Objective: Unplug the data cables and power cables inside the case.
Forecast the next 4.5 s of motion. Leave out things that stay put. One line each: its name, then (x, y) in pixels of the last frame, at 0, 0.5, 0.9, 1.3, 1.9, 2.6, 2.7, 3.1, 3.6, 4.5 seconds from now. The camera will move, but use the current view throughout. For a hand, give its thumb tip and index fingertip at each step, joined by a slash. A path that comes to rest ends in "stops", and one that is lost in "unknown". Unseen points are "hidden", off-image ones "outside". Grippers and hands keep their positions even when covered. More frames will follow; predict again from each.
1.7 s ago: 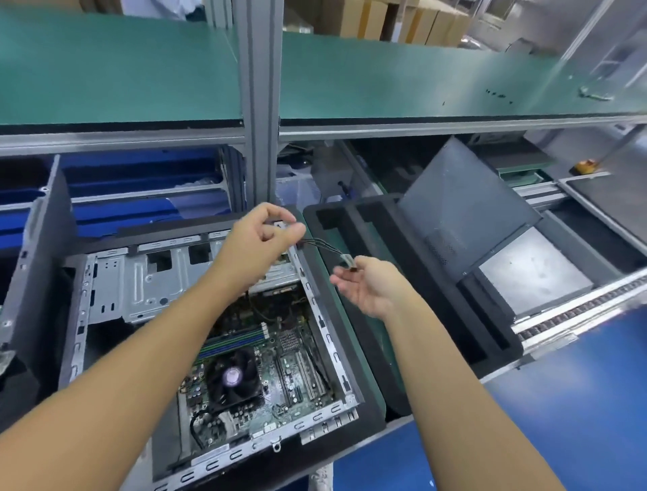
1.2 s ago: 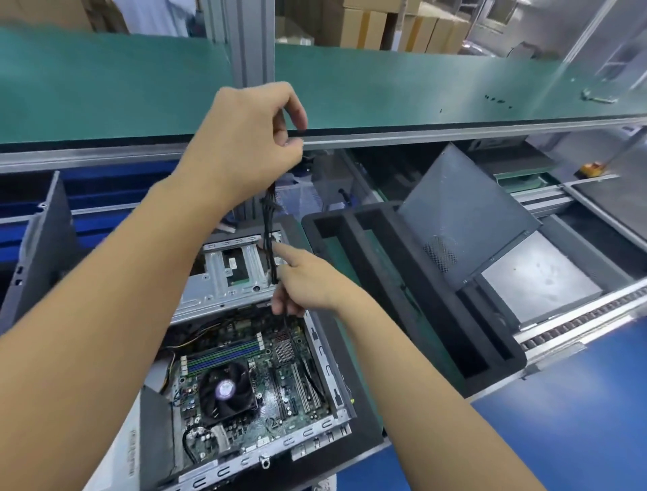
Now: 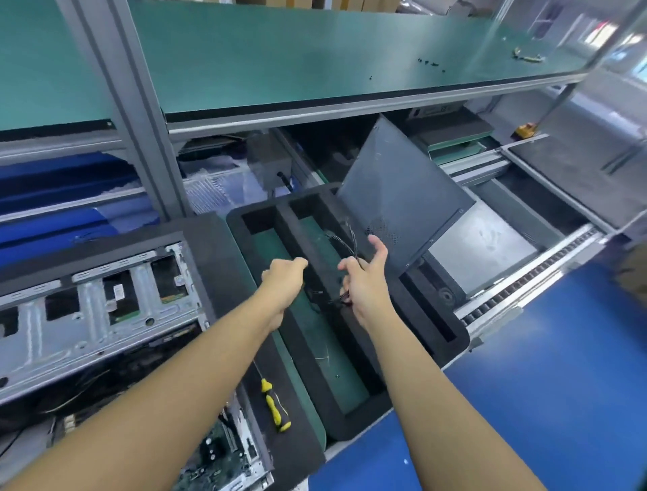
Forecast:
black power cable with white connector: (338, 278) (354, 285) (346, 297) (331, 319) hidden hidden hidden hidden hidden hidden
left hand: (302, 261)/(298, 266) (319, 276)/(331, 284) (291, 278)/(308, 280) (190, 323)/(208, 330) (129, 415)/(135, 408) (202, 450)/(209, 401) (203, 449)/(209, 402) (201, 446)/(209, 406) (188, 432)/(197, 396) (157, 385)/(164, 384)
right hand: (348, 266)/(360, 242) (362, 298)/(365, 285) (336, 288)/(320, 284) (237, 299)/(214, 303) (187, 423)/(183, 433) (222, 430)/(227, 408) (222, 427)/(231, 411) (225, 429)/(230, 413) (195, 419)/(197, 412) (164, 445)/(184, 441)

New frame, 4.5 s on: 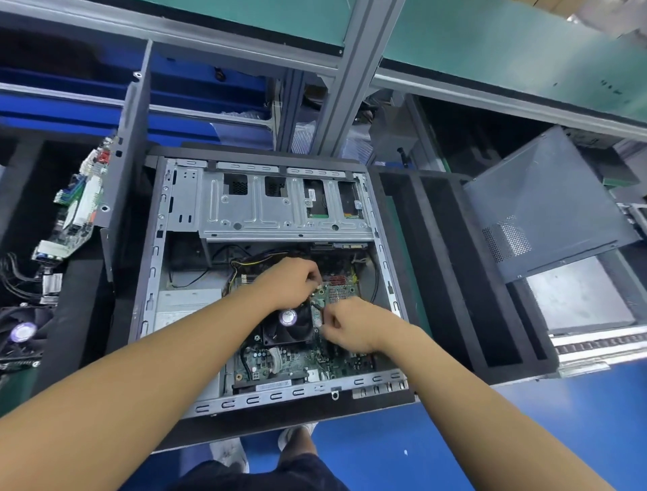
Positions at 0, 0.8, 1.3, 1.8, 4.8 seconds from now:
left hand: (317, 281)/(318, 283) (330, 292)/(313, 282) (329, 293)/(313, 280) (321, 297)/(309, 291) unknown
right hand: (322, 325)/(333, 330) (322, 349)/(325, 345) (332, 352)/(334, 352) (332, 340)/(325, 339) (251, 367)/(265, 365)

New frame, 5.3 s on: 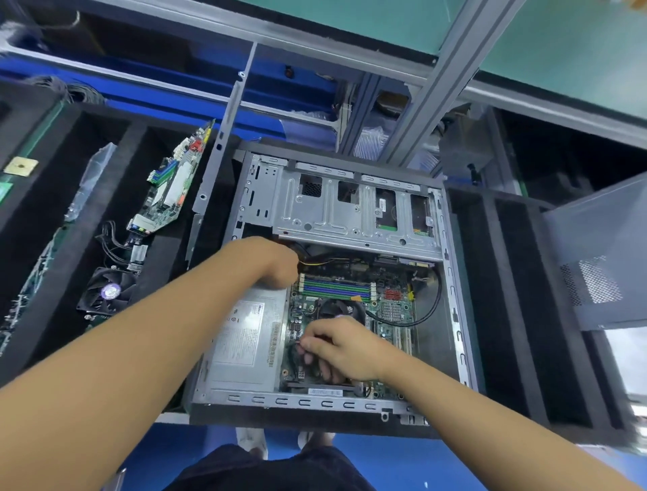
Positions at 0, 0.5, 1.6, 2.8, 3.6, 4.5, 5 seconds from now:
black data cable with orange connector: (425, 318) (432, 311) stops
left hand: (283, 272)/(279, 278) (273, 282)/(264, 283) (271, 290)/(272, 288) (284, 267)/(278, 273) (304, 264)/(296, 258) (304, 251)/(294, 253) (316, 270)/(292, 274)
right hand: (305, 339)/(307, 357) (319, 302)/(313, 301) (289, 295)/(293, 297) (324, 278)/(311, 266) (318, 277)/(312, 279) (324, 274)/(316, 274) (350, 282)/(340, 277)

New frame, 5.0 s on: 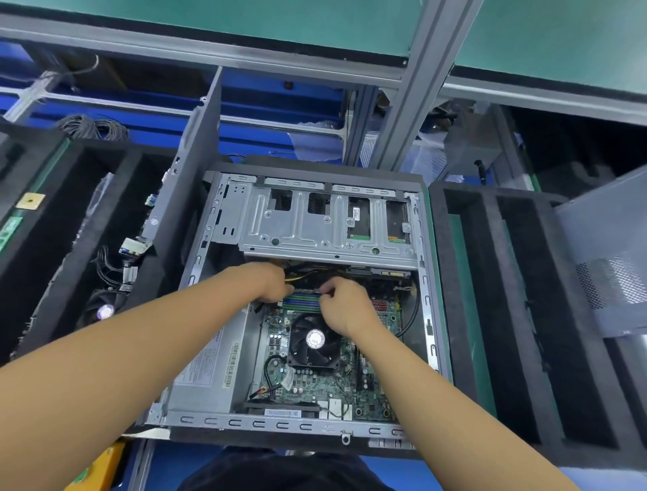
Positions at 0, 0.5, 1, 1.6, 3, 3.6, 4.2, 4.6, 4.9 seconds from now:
black data cable with orange connector: (411, 320) (412, 327) (411, 329) stops
left hand: (294, 283)/(271, 289) (321, 281)/(310, 269) (318, 276)/(323, 261) (319, 278)/(324, 260) (319, 278)/(317, 269) (324, 278)/(319, 269) (316, 265)/(315, 264) (344, 282)/(339, 281) (341, 276)/(325, 271)
right hand: (328, 294)/(321, 289) (345, 304)/(343, 298) (343, 303)/(342, 303) stops

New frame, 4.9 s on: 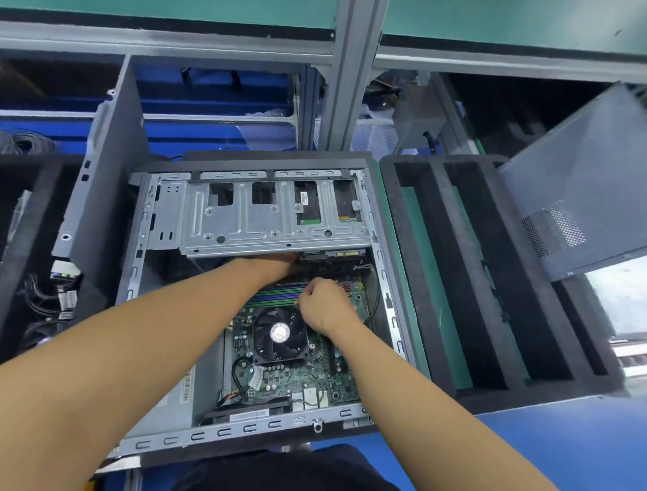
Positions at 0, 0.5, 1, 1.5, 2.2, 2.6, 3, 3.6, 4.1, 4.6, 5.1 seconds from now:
black data cable with orange connector: (375, 309) (375, 310) (376, 308) (373, 310) (373, 311) (375, 308) (377, 307) (384, 318) (382, 320) stops
left hand: (302, 265)/(286, 262) (289, 265)/(289, 268) (290, 268)/(290, 270) (292, 267)/(293, 267) (287, 260)/(289, 257) (222, 255)/(229, 238) unknown
right hand: (307, 291)/(306, 295) (308, 291)/(307, 297) (308, 292)/(307, 295) (310, 291)/(309, 292) (309, 290)/(309, 291) (308, 291)/(309, 292) (309, 293)/(309, 301) (319, 331)/(321, 330) (320, 338)/(324, 337) (326, 345)/(323, 352) (328, 341)/(329, 330)

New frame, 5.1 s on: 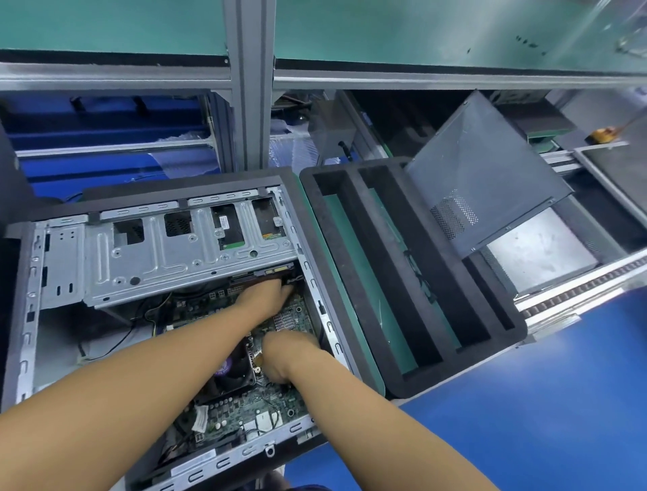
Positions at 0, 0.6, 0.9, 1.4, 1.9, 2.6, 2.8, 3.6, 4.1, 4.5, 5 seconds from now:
right hand: (274, 360)/(274, 349) (278, 364)/(273, 354) (275, 359)/(273, 349) (279, 361)/(273, 353) (277, 358)/(275, 358) (267, 358)/(273, 352) (267, 357)/(276, 356) (272, 361)/(273, 361) (274, 361)/(274, 359) (283, 376)/(280, 367) (286, 354)/(284, 353)

